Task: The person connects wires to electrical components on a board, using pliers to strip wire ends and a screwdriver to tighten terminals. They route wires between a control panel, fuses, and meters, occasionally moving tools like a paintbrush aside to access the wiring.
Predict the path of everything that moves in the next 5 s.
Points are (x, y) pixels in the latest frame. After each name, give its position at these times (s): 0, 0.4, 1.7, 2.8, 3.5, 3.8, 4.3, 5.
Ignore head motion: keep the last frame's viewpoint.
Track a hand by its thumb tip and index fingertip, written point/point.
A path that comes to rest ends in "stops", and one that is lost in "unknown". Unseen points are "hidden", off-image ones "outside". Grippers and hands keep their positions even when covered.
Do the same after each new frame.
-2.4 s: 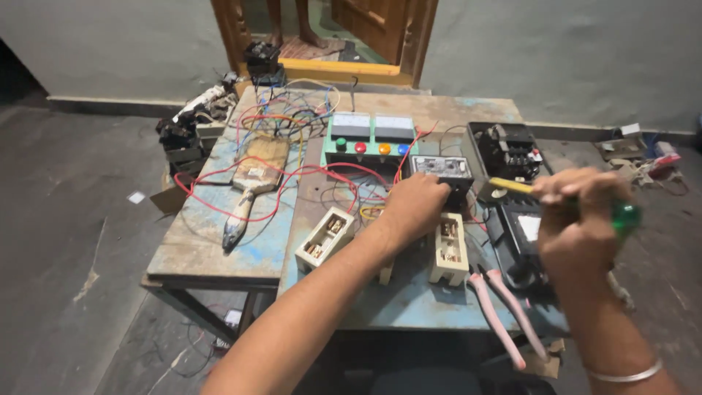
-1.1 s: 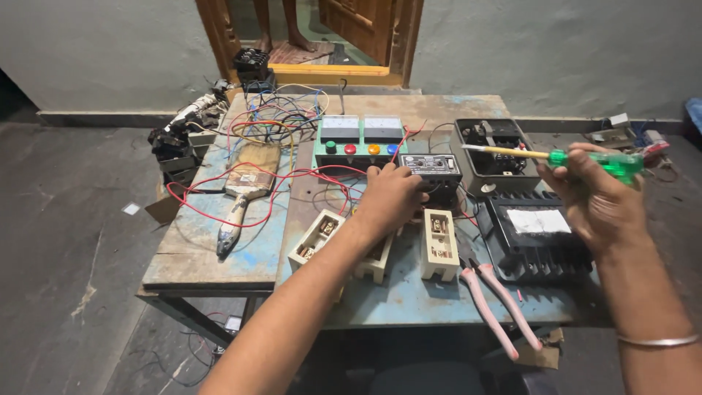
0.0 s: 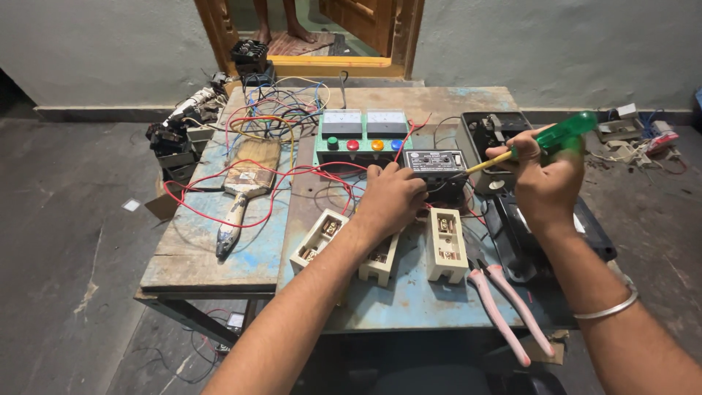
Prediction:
green-handled screwdriver: (526, 147) (520, 153) (498, 132) (583, 187) (581, 192) stops
cream ceramic fuse holder: (317, 240) (317, 240) (317, 240) (331, 234) (328, 241) (330, 240) (330, 237) (326, 255)
left hand: (423, 199)/(421, 195) (426, 195)/(422, 192) (430, 192)/(427, 188) (362, 278)/(355, 260) (355, 288)/(339, 275) (339, 259)/(314, 236) (348, 242)/(320, 208) (343, 201)/(338, 194)
right hand: (518, 132)/(521, 141) (509, 137)/(522, 138) (486, 124)/(502, 119) (609, 176)/(607, 177) (599, 173)/(596, 178) (598, 177)/(590, 183) (598, 179)/(600, 183) (595, 179)/(600, 181)

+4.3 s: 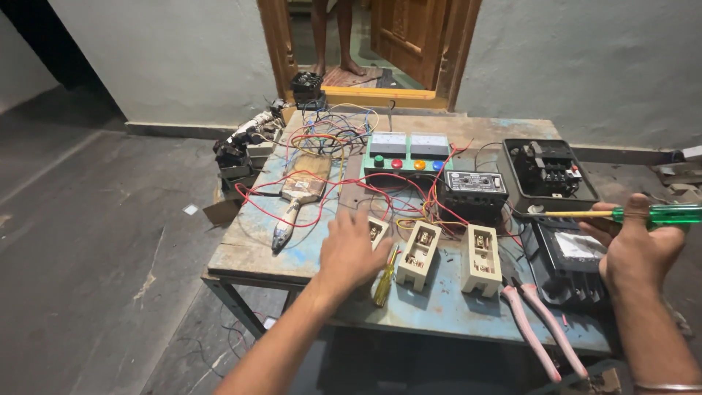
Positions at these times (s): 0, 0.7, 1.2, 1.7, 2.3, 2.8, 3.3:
long red wire: (344, 182) (346, 182) (356, 181) (365, 188) (362, 195) (359, 190) (335, 195)
cream ceramic fuse holder: (372, 236) (361, 248) stops
left hand: (388, 241)/(365, 209) (384, 207)/(380, 200) (394, 201)/(389, 201) (375, 193)/(372, 196) (374, 206)/(376, 206) (366, 187)/(369, 196) (319, 178)/(331, 184)
right hand: (638, 199)/(642, 205) (635, 199)/(641, 202) (638, 198)/(638, 203) (637, 200)/(637, 206) (649, 207)/(615, 215) (641, 219)/(605, 224) (642, 217)/(606, 221)

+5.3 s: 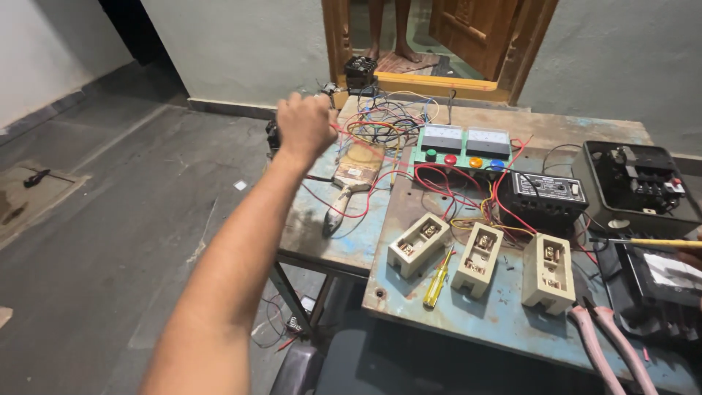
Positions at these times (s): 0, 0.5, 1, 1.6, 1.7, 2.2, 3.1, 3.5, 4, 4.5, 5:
green-handled screwdriver: hidden (665, 235) (689, 242) outside outside outside outside outside outside (608, 268) (499, 286)
long red wire: (338, 131) (313, 114) (397, 143) (410, 201) (410, 205) (364, 203) (400, 151) (464, 158) (418, 182) (369, 171) (357, 178)
left hand: (331, 117)/(321, 111) (269, 112)/(261, 127) (414, 153)/(408, 166) (443, 181)/(478, 179) (436, 188)/(470, 177) (363, 212)/(393, 243) (410, 95)/(434, 128) (482, 155)/(448, 198) (443, 204)/(429, 223) (374, 175)/(360, 184) (360, 183)/(342, 186)

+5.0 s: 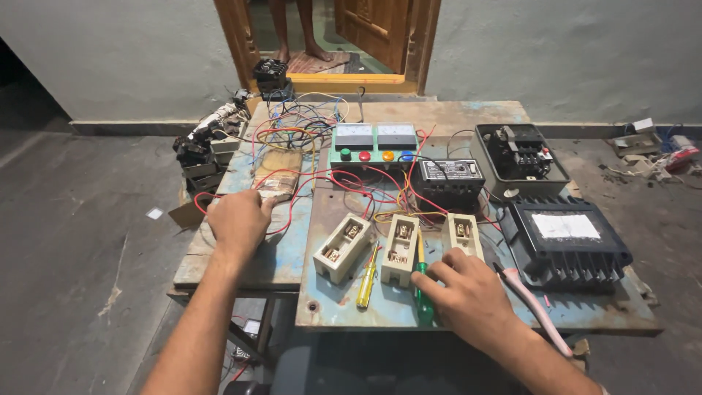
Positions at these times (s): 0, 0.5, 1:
left hand: (276, 200)/(258, 206) (370, 194)/(357, 197) (419, 202)/(420, 177)
right hand: (442, 303)/(418, 278) (467, 199)/(459, 184) (458, 153)/(450, 148)

